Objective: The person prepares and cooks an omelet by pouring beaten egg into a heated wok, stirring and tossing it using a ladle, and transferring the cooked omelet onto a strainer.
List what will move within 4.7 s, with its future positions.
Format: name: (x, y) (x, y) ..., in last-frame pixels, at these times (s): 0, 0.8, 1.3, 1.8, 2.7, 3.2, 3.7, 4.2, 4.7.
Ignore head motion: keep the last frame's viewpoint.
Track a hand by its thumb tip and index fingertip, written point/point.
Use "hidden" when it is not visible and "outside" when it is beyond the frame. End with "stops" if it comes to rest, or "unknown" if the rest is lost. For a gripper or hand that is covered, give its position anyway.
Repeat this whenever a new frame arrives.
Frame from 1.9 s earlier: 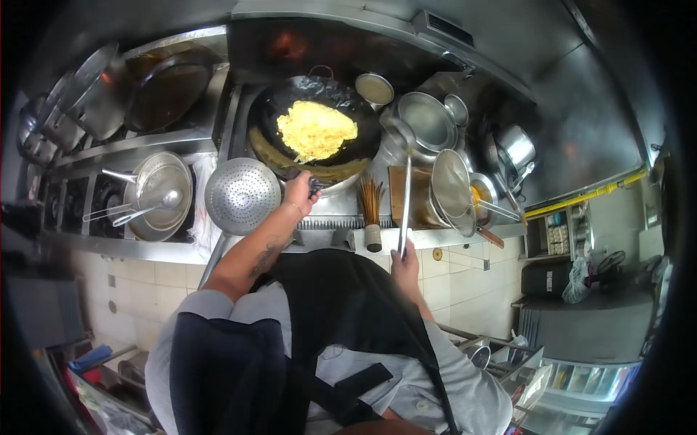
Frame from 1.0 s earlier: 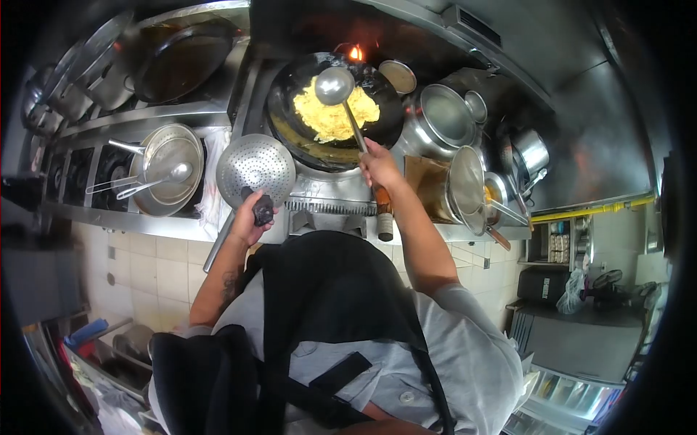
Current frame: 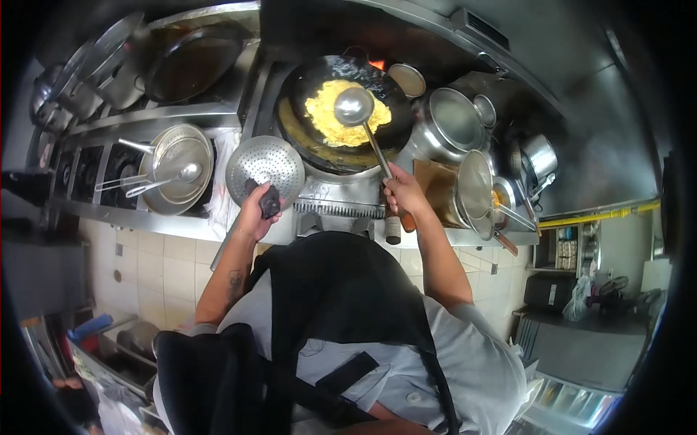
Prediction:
long steel ladle: (372, 141) (368, 133) (387, 127) (363, 125) (382, 147) (397, 135) (374, 136) (364, 138) (378, 141)
small dark folded cloth: (268, 201) (270, 207) (277, 206) (275, 208) (303, 191) (337, 178) (340, 170) stops
left hand: (266, 183)/(274, 190) (270, 189)/(276, 196) (276, 188)/(282, 194) (275, 190)/(281, 197) (308, 175)/(311, 181) (337, 152)/(342, 162) (343, 153)/(344, 159) stops
right hand: (387, 180)/(389, 162) (381, 175)/(382, 160) (392, 165)/(397, 148) (371, 160)/(374, 143) (389, 198)/(390, 179) (400, 180)/(408, 160) (382, 177)/(387, 156) (378, 178)/(382, 160) (387, 186)/(393, 163)

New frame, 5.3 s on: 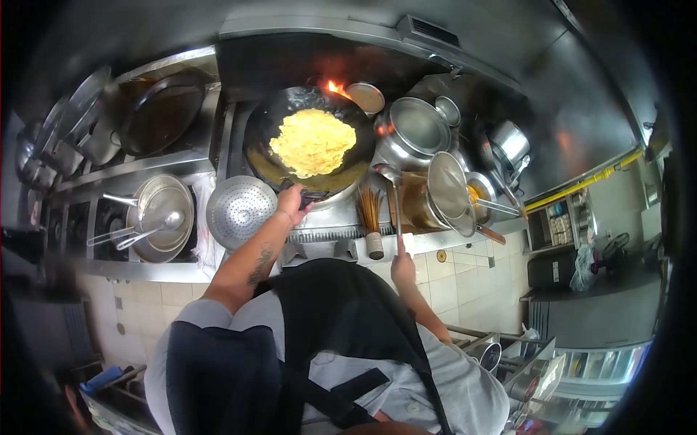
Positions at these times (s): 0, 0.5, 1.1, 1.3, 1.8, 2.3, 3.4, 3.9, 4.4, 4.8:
black wok: (309, 144) (283, 171) (269, 175) (265, 144) (267, 175) (201, 184) (308, 148) (302, 144) stops
long steel ladle: (396, 212) (390, 219) (389, 217) (390, 215) (390, 217) (391, 220) (387, 167) (335, 163) (342, 161) (349, 151)
yellow omelet: (313, 142) (291, 173) (293, 168) (260, 158) (286, 169) (202, 91) (314, 150) (308, 145) stops
small dark folded cloth: (305, 198) (253, 240) (239, 250) (239, 211) (244, 247) (212, 288) (302, 207) (302, 209) (267, 239) (299, 203)
left hand: (303, 185)/(305, 185) (256, 222)/(260, 224) (239, 232)/(242, 236) (242, 196)/(244, 202) (243, 229)/(245, 235) (201, 263)/(204, 259) (299, 193)/(301, 198) (297, 187)/(307, 196) (265, 219)/(274, 230) (288, 181)/(298, 189)
right hand: (397, 258)/(404, 236) (391, 263)/(392, 245) (389, 264)/(392, 245) (390, 265)/(393, 244) (386, 268)/(393, 245) (387, 269)/(396, 245) (394, 223)/(403, 195) (352, 196)/(352, 180) (357, 204)/(357, 184) (361, 194)/(364, 173)

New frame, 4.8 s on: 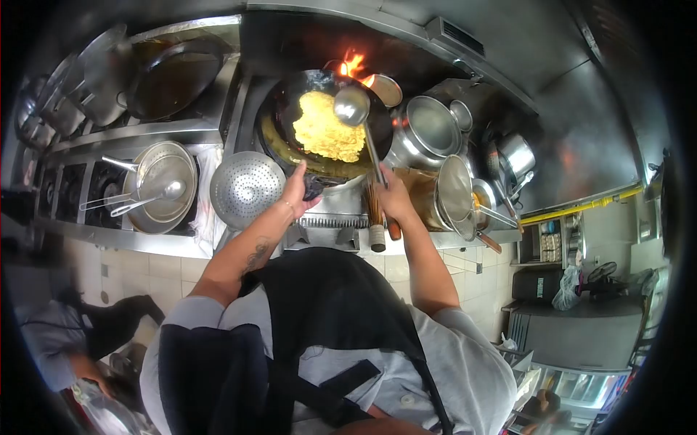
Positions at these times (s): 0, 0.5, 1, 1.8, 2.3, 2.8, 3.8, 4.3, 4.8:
black wok: (323, 125) (326, 124) (289, 150) (191, 173) (205, 156) (226, 113) (324, 125) stops
long steel ladle: (369, 141) (365, 133) (355, 114) (244, 124) (291, 119) (371, 101) (444, 156) (406, 202) (404, 203)
yellow omelet: (328, 127) (331, 127) (293, 148) (230, 188) (239, 187) (247, 192) stops
small dark folded cloth: (311, 187) (325, 185) (268, 225) (202, 254) (214, 249) (214, 224) (303, 200) (241, 258) (245, 249)
left hand: (304, 163)/(312, 172) (325, 169)/(327, 171) (276, 217)/(279, 221) (221, 255)/(211, 252) (232, 255)/(211, 251) (243, 225)/(232, 219) (311, 177)/(313, 194) (262, 261)/(250, 255) (256, 256)/(256, 247)
right hand: (376, 186)/(381, 166) (375, 175)/(382, 154) (374, 158)/(372, 128) (274, 167)/(266, 135) (305, 172)/(307, 138) (369, 167)/(382, 135) (428, 181)/(444, 168) (403, 251)/(410, 228) (401, 250)/(407, 228)

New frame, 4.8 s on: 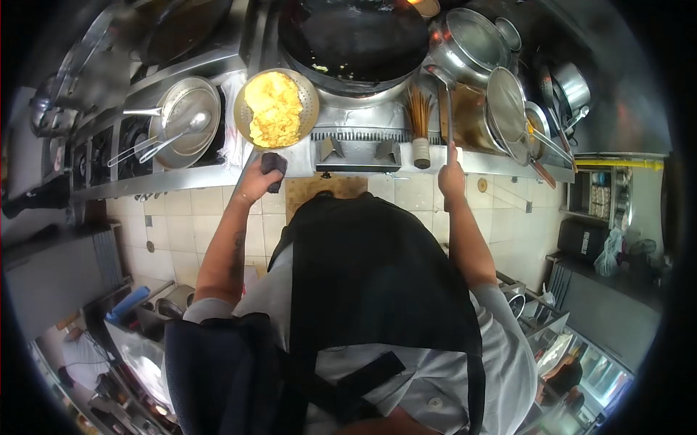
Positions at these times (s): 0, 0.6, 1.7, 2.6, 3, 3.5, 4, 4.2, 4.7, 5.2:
long steel ladle: (450, 114) (463, 121) (202, 28) (398, 23) (424, 79) (453, 115) (472, 330) (414, 421) outside outside
small dark folded cloth: (273, 169) (291, 165) (289, 167) (289, 167) (289, 167) hidden hidden hidden hidden hidden
left hand: (282, 172)/(282, 163) (295, 170)/(276, 150) (171, 220)/(155, 219) (307, 155)/(307, 139) (391, 209)/(389, 204) (399, 204)/(401, 197) (396, 344)/(400, 340) (363, 400)/(364, 396) (349, 400)/(347, 395) (340, 398)/(342, 396)
right hand: (448, 169)/(454, 143) (452, 180)/(464, 152) (220, 48)/(225, 29) (398, 56)/(406, 39) (443, 140)/(444, 110) (444, 191)/(450, 166) (403, 349)/(412, 339) (357, 421)/(367, 414) outside outside

